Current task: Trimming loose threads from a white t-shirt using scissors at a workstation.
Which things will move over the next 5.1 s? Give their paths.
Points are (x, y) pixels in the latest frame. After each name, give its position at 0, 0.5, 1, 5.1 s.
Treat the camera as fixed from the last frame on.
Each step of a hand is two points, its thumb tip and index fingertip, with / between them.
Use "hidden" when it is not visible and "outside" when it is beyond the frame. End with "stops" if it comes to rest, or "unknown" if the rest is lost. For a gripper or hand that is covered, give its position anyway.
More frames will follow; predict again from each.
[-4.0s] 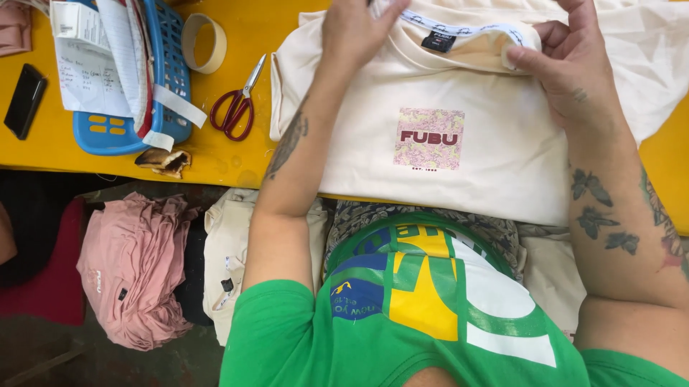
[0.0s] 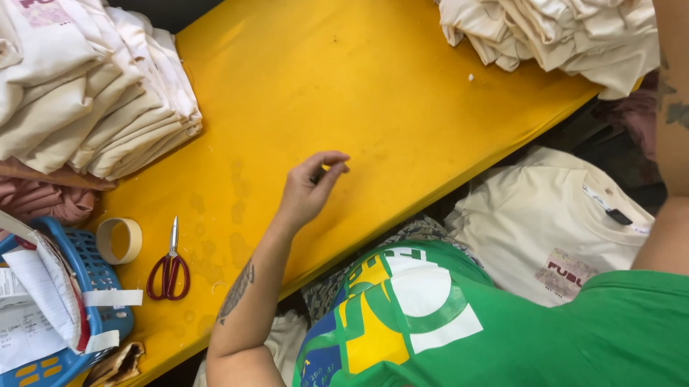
cream T-shirt with black hem label: hidden (428, 38) (278, 147) (315, 96)
black thread snips: (318, 174) hidden hidden (192, 199)
left hand: (338, 170)/(345, 164) (319, 150)/(308, 129) (242, 208)/(215, 191) (201, 201)/(180, 193)

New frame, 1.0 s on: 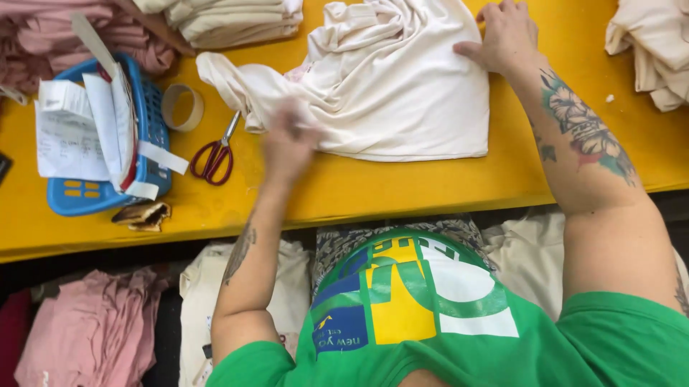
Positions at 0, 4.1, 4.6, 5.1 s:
cream T-shirt with black hem label: (382, 86) (436, 47) (429, 50) (427, 37)
black thread snips: hidden (275, 101) (269, 124) (269, 124)
left hand: (321, 133)/(303, 103) (281, 107)/(266, 90) (236, 176)/(219, 161) (234, 155)/(218, 157)
right hand: (460, 41)/(481, 27) (556, 23)/(543, 15) (544, 14)/(530, 11) (551, 30)/(535, 17)

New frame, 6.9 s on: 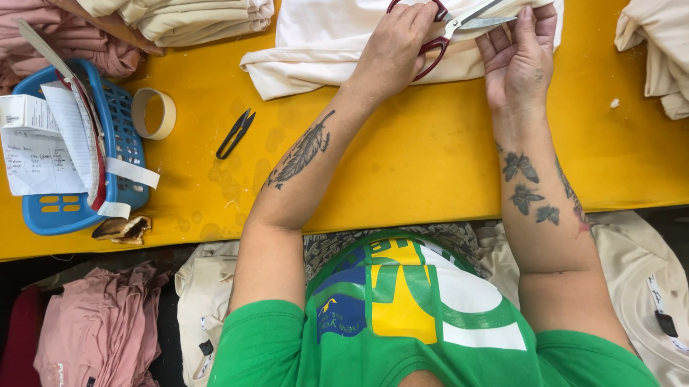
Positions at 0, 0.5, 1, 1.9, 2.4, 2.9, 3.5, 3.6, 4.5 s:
red-handled scissors: (444, 32) (443, 34) (446, 31) (434, 35) (436, 34) (433, 35) (433, 33) (433, 32) (397, 32)
left hand: (424, 43)/(436, 11) (423, 43)/(437, 15) (431, 39)/(440, 19) (410, 50)/(423, 29) (409, 56)/(425, 29) (409, 59)/(424, 32) (412, 56)/(429, 25) (410, 56)/(427, 28) (383, 58)/(396, 14)
right hand: (523, 7)/outside (516, 7)/outside (509, 10)/outside (491, 17)/outside (477, 17)/outside (476, 16)/outside (469, 18)/outside (468, 19)/outside (446, 31)/(471, 6)

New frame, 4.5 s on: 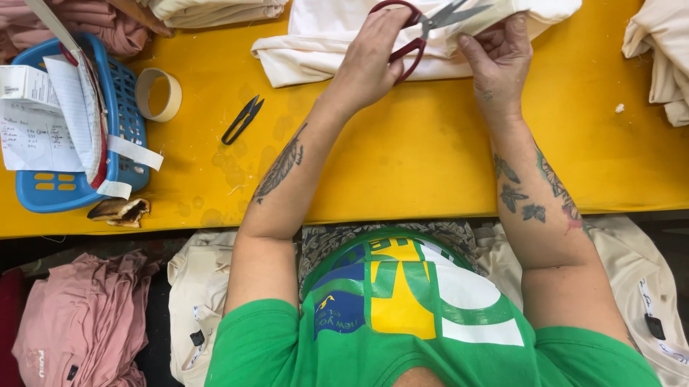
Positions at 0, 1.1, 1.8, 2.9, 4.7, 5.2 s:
cream T-shirt with black hem label: (415, 38) (430, 40) (432, 48) (456, 41) (428, 130) (377, 125)
red-handled scissors: (420, 30) (226, 79) (195, 106) stops
left hand: (397, 57)/(414, 14) (232, 93)/(220, 76) (289, 70)/(290, 65) unknown
right hand: (461, 35)/(487, 12) (563, 5)/outside (579, 19)/(566, 0) (460, 68)/(449, 61) unknown

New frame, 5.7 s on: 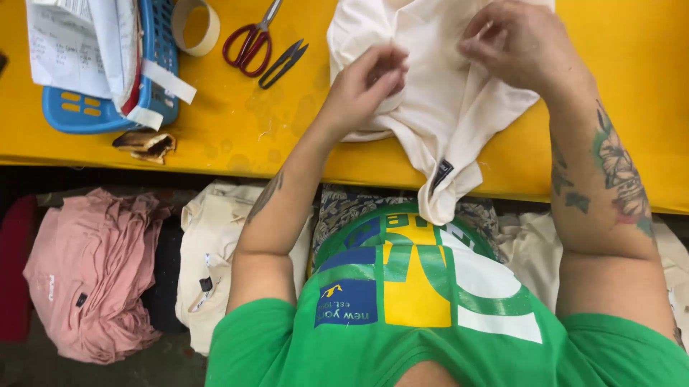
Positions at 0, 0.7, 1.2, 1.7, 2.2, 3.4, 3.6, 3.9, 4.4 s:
cream T-shirt with black hem label: (436, 91) (436, 88) (438, 85) (418, 81) (418, 86) (424, 91) stops
red-handled scissors: (257, 34) (257, 34) (257, 34) (257, 34) (251, 44) (418, 26) stops
left hand: (396, 80)/(404, 62) (431, 37)/(420, 44) outside (280, 29)/(278, 20) (253, 61)/(238, 51) (387, 54)/(397, 33) (387, 48)/(394, 30) (384, 57)/(392, 40) (386, 58)/(393, 39)
right hand: (455, 47)/(466, 45) outside outside (473, 11)/(489, 0) (474, 14)/(482, 8) (465, 4)/(472, 0) (467, 3)/outside (465, 1)/outside (459, 5)/outside

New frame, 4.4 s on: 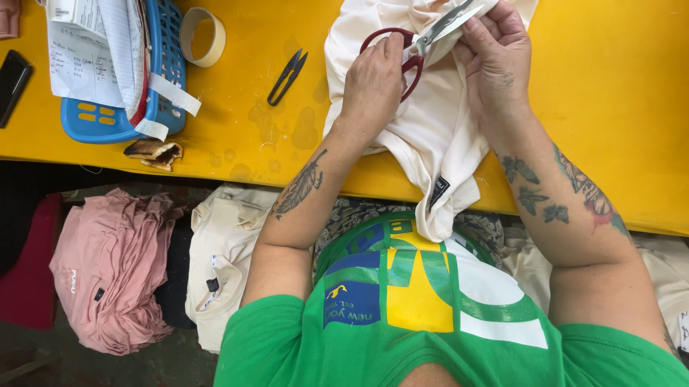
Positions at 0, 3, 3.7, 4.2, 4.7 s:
cream T-shirt with black hem label: (433, 108) (484, 100) (489, 95) (485, 97) (472, 101)
red-handled scissors: (417, 46) (261, 43) stops
left hand: (391, 69)/(398, 52) outside outside (436, 26)/(451, 6) (271, 65)/(253, 57)
right hand: (465, 19)/(475, 4) outside outside outside (486, 4)/outside

